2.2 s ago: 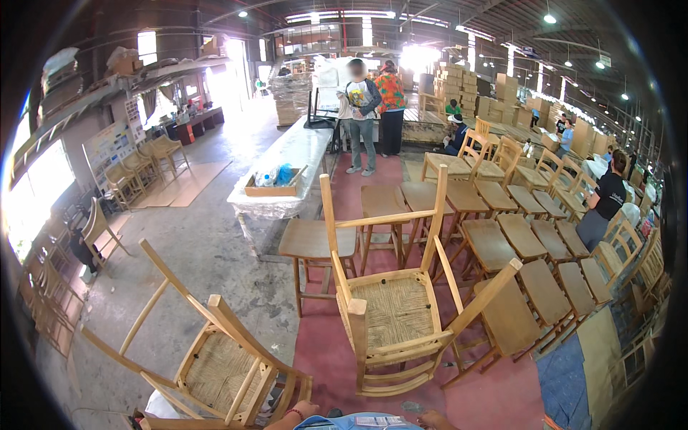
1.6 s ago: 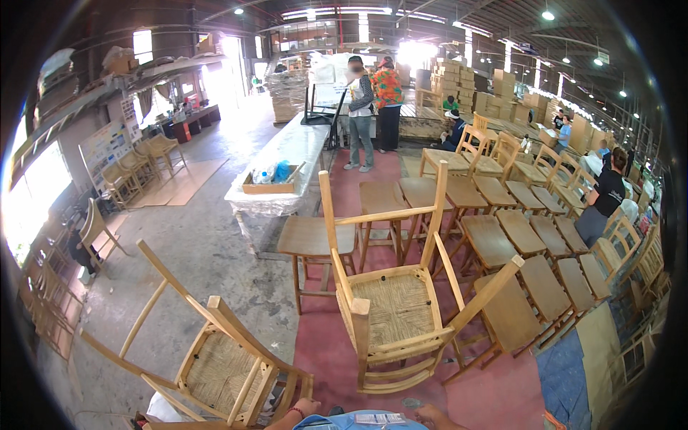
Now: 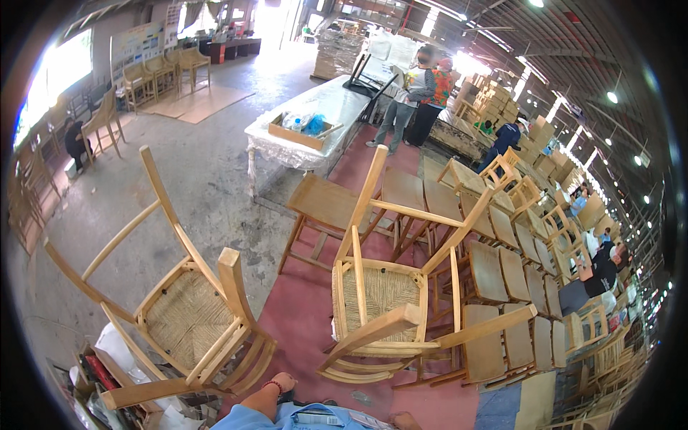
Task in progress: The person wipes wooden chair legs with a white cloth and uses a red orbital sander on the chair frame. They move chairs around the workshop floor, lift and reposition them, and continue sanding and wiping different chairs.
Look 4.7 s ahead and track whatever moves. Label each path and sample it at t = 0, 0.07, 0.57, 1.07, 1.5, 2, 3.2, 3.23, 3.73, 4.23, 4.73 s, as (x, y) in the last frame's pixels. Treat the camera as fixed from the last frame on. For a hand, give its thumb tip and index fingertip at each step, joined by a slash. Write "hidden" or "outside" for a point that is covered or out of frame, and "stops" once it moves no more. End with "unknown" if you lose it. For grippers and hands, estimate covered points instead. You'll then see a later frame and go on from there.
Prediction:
left hand: (297, 383)/(293, 383) (297, 384)/(293, 383) (283, 375)/(279, 376) (313, 322)/(307, 315) (357, 232)/(354, 233) (320, 352)/(316, 351) (343, 379)/(338, 378) (343, 379)/(338, 378) (358, 347)/(349, 344) (364, 344)/(365, 320) (354, 351)/(361, 337)
right hand: (388, 413)/(386, 415) (388, 413)/(386, 415) (380, 418)/(379, 419) (379, 422)/(378, 424) (377, 424)/(375, 427) (377, 422)/(375, 426) (387, 428)/(384, 429) (387, 428)/(384, 429) outside (377, 421)/(374, 421) outside

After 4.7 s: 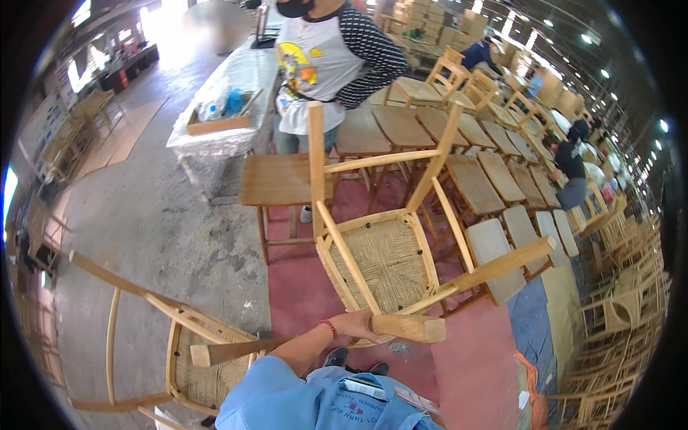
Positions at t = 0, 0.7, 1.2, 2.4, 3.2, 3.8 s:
wooden chair with woven seat: (382, 266) (387, 275) (389, 279) (393, 290) (406, 362) outside
left hand: (378, 342)/(377, 319) (419, 361)/(421, 348) (411, 363)/(414, 356) (442, 372)/(445, 362) (523, 422)/(521, 424) unknown
right hand: (423, 397)/(419, 398) (413, 406)/(410, 409) (411, 423)/(409, 424) (402, 422)/(399, 424) outside outside

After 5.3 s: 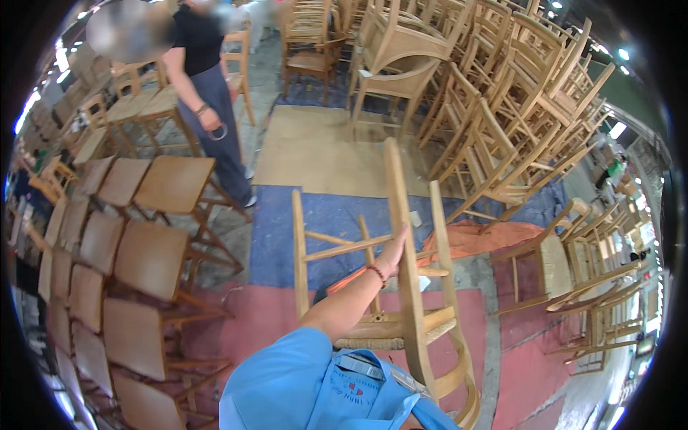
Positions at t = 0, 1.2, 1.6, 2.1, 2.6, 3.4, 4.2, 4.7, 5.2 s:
wooden chair with woven seat: (382, 325) (372, 181) (379, 178) (371, 152) (354, 125) (293, 88) (261, 81) (260, 85) (264, 88)
left hand: (404, 224)/(411, 235) (347, 177)/(337, 177) (316, 197)/(311, 209) (303, 175)/(310, 176) (290, 175)/(295, 174) (255, 129)/(258, 129) (231, 113)/(235, 114) stops
right hand: (457, 375)/(456, 367) (480, 145)/(486, 139) (486, 137)/(491, 146) (490, 127)/(486, 132) (451, 69)/(449, 73) (368, 30)/(369, 33) (316, 29)/(320, 25) (309, 28)/(311, 31) (309, 29)/(309, 32)

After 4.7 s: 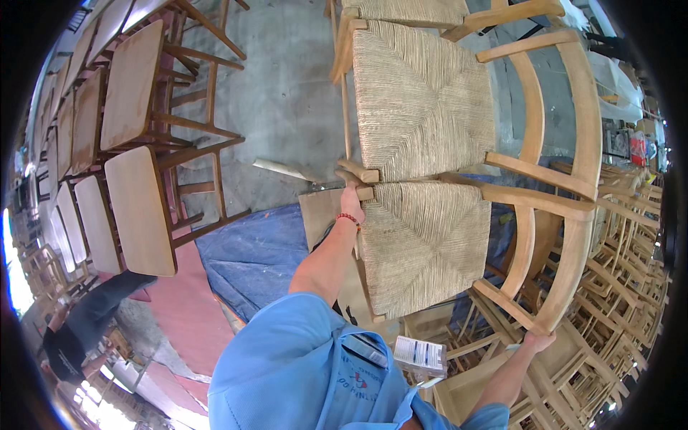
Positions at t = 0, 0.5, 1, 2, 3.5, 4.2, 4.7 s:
left hand: (354, 180)/(362, 181) (358, 170)/(367, 173) (312, 297)/(306, 290) (241, 364)/(242, 360) (228, 153)/(237, 154) (264, 117)/(265, 113) (285, 134)/(287, 124)
right hand: (554, 331)/(552, 323) (552, 331)/(551, 321) (552, 337)/(549, 321) (368, 342)/(369, 339) (346, 301)/(345, 301) (371, 308)/(384, 322) (361, 302)/(384, 321)

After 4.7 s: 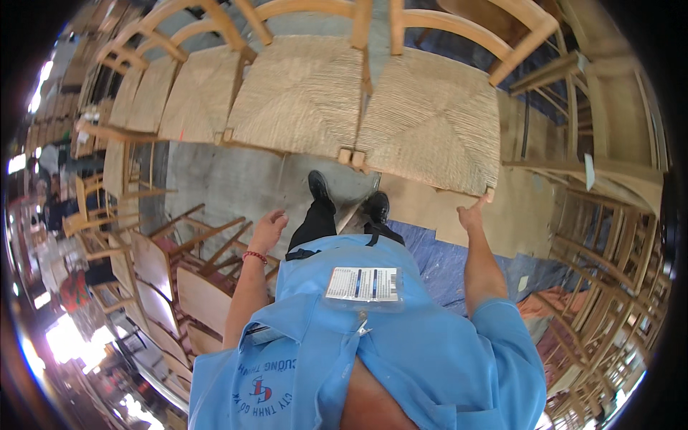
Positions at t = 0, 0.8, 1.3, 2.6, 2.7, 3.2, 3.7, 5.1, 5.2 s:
left hand: (284, 218)/(283, 213) (197, 222)/(203, 219) (207, 204)/(212, 204) (204, 165)/(208, 163) (200, 170)/(204, 169) (196, 204)/(198, 203) (184, 187)/(188, 188) (211, 172)/(214, 175) (245, 178)/(249, 174)
right hand: (461, 209)/(490, 195) (318, 180)/(340, 152) (323, 187)/(344, 157) (336, 159)/(346, 164) (335, 155)/(339, 161) (348, 159)/(337, 159) (298, 185)/(310, 192) (321, 248)/(324, 243) (339, 276)/(338, 273)

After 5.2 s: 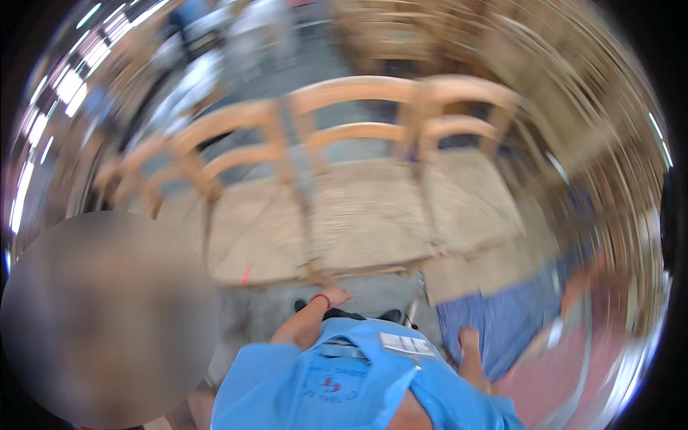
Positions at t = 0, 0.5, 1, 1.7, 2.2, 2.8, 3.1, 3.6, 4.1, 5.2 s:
left hand: (353, 298)/(349, 296) (465, 274)/(458, 272) (552, 289)/(548, 287) (556, 373)/(555, 368) (548, 425)/(547, 422) outside outside unknown
right hand: (461, 339)/(459, 337) (486, 364)/(487, 362) (516, 374)/(514, 371) (509, 425)/(507, 424) outside outside outside outside outside outside

